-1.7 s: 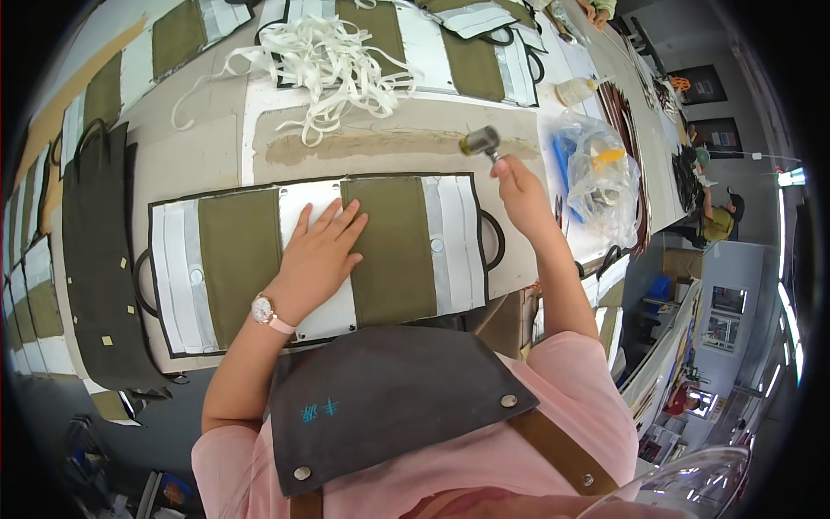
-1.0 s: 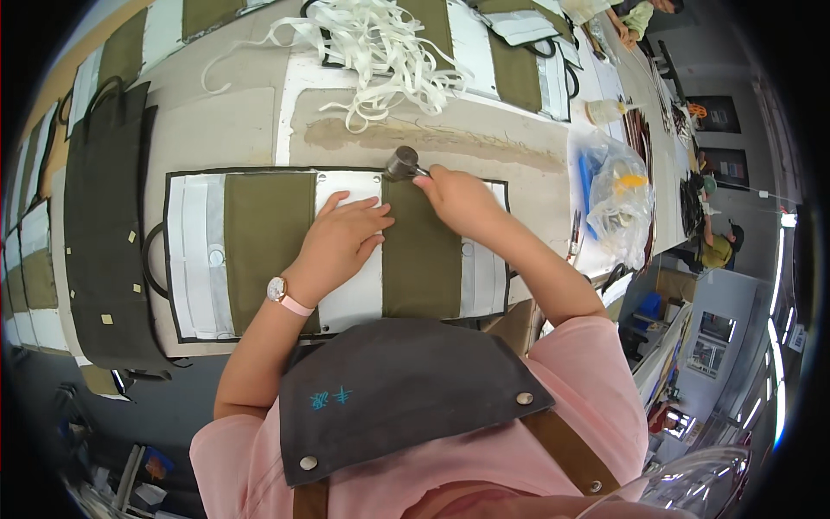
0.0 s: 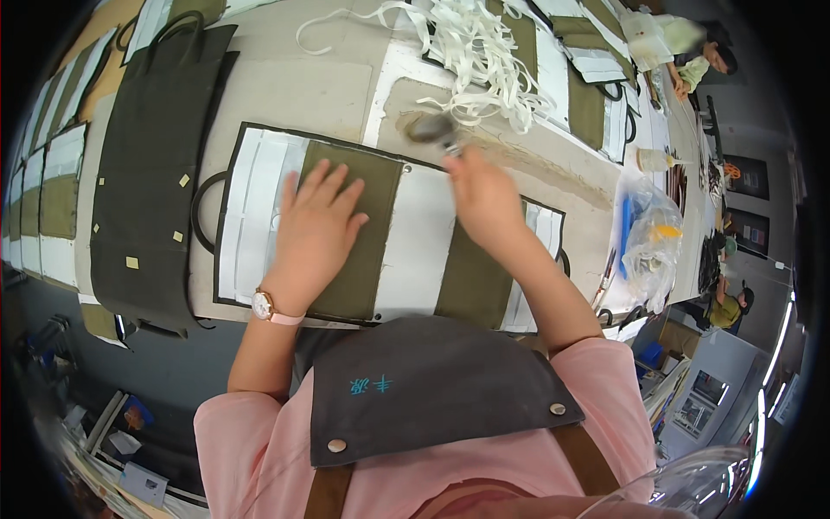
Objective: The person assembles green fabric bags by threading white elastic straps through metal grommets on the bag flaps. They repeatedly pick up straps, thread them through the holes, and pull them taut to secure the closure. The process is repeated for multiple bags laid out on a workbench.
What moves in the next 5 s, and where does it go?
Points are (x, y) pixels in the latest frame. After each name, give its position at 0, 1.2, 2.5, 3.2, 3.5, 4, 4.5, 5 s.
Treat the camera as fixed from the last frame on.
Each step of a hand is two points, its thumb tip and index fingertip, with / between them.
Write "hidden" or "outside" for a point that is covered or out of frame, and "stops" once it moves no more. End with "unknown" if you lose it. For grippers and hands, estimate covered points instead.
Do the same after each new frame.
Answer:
hammer with black handle: (449, 147) (365, 132) (598, 288) stops
green and white bag panel: (415, 241) (415, 241) hidden (436, 248) (434, 249) (428, 252) (416, 251) (451, 209)
left hand: (350, 209)/(352, 180) (234, 198)/(224, 172) unknown
right hand: (433, 170)/(456, 182) (365, 146)/(388, 150) (552, 250)/(567, 241) (578, 247)/(577, 235) (585, 260)/(586, 247) (578, 248)/(585, 232) (555, 227)/(571, 212) (626, 265)/(630, 252)

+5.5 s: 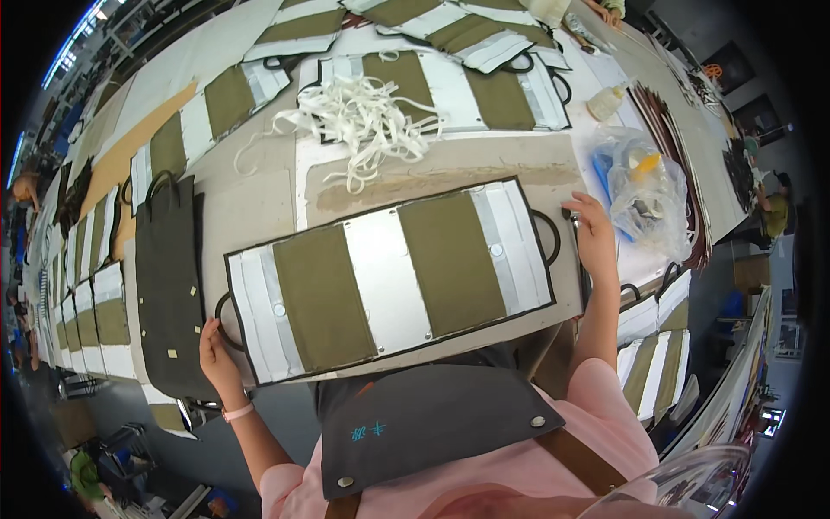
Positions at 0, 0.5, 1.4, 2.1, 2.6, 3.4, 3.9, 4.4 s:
single white strip: (389, 56) (386, 56) (362, 405) (324, 398) (363, 359) (382, 344) (401, 342) (406, 340)
left hand: (215, 337)/(216, 323) (270, 352)/(248, 337) (324, 352)/(301, 323) (337, 372)/(342, 373) (292, 364)/(294, 371) (270, 354)/(272, 362) (244, 355)/(249, 364) (230, 353)/(237, 359)
right hand: (579, 222)/(563, 206) (408, 83)/(399, 74) (401, 326)/(382, 329) (391, 353)/(382, 344) (460, 292)/(471, 298) (506, 278)/(515, 285) (520, 299)/(524, 302) (531, 305)/(524, 310)

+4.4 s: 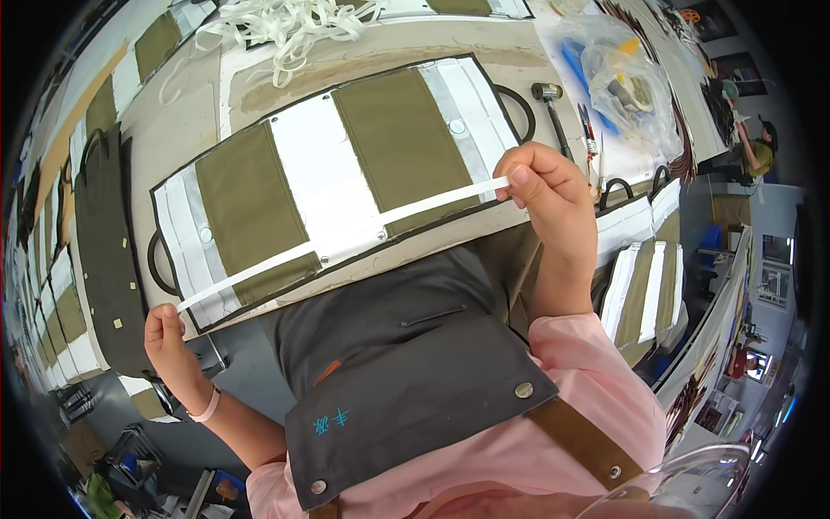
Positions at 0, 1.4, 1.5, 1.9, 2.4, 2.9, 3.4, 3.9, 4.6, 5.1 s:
single white strip: (344, 235) (323, 229) (323, 226) (327, 195) (306, 103) (303, 101) (290, 87) (295, 96) (296, 105) (293, 107)
left hand: (164, 305)/(174, 312) (182, 308)/(175, 302) (182, 307)/(175, 301) (184, 276)/(176, 268) (188, 165)/(188, 160) (180, 169)/(178, 164) (162, 162)/(160, 157) (168, 170)/(169, 164) (170, 177)/(172, 172) (170, 179)/(170, 174)
right hand: (511, 169)/(503, 181) (544, 147)/(537, 140) (540, 148)/(533, 141) (493, 130)/(485, 125) (446, 57)/(448, 60) (439, 61)/(441, 64) (429, 49)/(434, 53) (430, 47)/(434, 51) (421, 57)/(425, 59) (416, 38)/(411, 42)

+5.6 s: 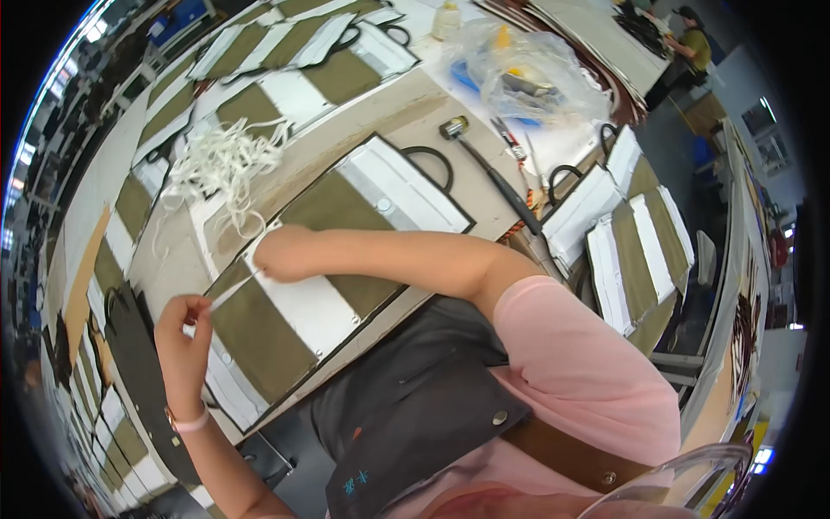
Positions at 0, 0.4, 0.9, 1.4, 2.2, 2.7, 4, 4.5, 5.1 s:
green and white bag panel: (311, 296) (311, 296) (311, 296) (311, 296) (311, 296) (311, 296) (302, 289) (243, 360) (155, 408)
green and white bag panel: (119, 240) (119, 240) (119, 240) (119, 240) (119, 240) (119, 240) (119, 240) (119, 240) (105, 263)
single white strip: (244, 283) (251, 241) (254, 241) (254, 242) (277, 220) (689, 37) hidden hidden hidden
left hand: (197, 313)/(197, 308) (182, 321)/(180, 318) (182, 326)/(181, 322) (185, 329)/(184, 324) (277, 276)/(274, 270) (243, 326)/(238, 314) (203, 422)/(192, 402) (218, 499)/(208, 493) outside/(241, 511)
right hand: (272, 273)/(266, 263) (325, 167)/(328, 168) (324, 171)/(327, 169) (332, 197)/(331, 191) (296, 278)/(280, 255) (660, 20)/(645, 17) (462, 154)/(440, 155) (319, 96)/(294, 109) (135, 232)/(128, 236)

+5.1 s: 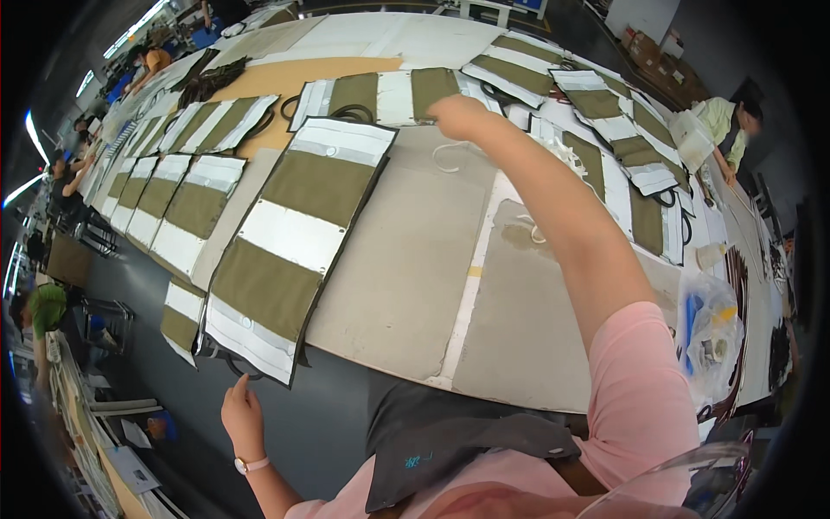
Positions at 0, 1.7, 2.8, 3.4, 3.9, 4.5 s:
green and white bag panel: (394, 99) (682, 221) (560, 363) (578, 357) stops
tangled bundle of white strips: (560, 162) (560, 162) (560, 162) (560, 162) (536, 217) (550, 223)
left hand: (239, 389)/(237, 371) (505, 285)/(542, 290) (364, 303)/(363, 277) (463, 254)/(471, 228) (511, 214)/(516, 201) (521, 191)/(525, 179)

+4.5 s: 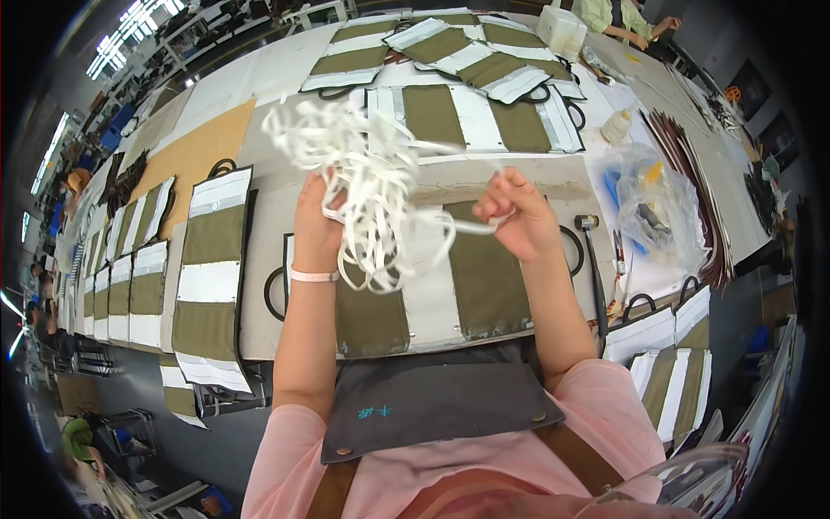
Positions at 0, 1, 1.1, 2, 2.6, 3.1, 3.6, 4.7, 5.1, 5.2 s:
tangled bundle of white strips: (363, 182) (383, 200) (383, 203) (401, 228) (395, 241) (399, 272) (376, 244) (387, 268) (390, 271) (396, 273)
left hand: (324, 170)/(329, 158) (318, 176)/(326, 174) (328, 178)/(338, 176) (336, 199)/(346, 200) (320, 199)/(332, 201) (340, 233)/(352, 237) (313, 206)/(330, 209) (324, 239)/(344, 233) (334, 250)/(355, 246) (337, 255)/(356, 249)
right hand: (503, 180)/(498, 178) (623, 204)/(631, 189) (624, 205)/(635, 187) (613, 169)/(615, 188) (563, 233)/(555, 240) (638, 183)/(636, 190) (529, 222)/(530, 205) (506, 225)/(487, 209) (491, 261)/(463, 241) (490, 257)/(473, 244)

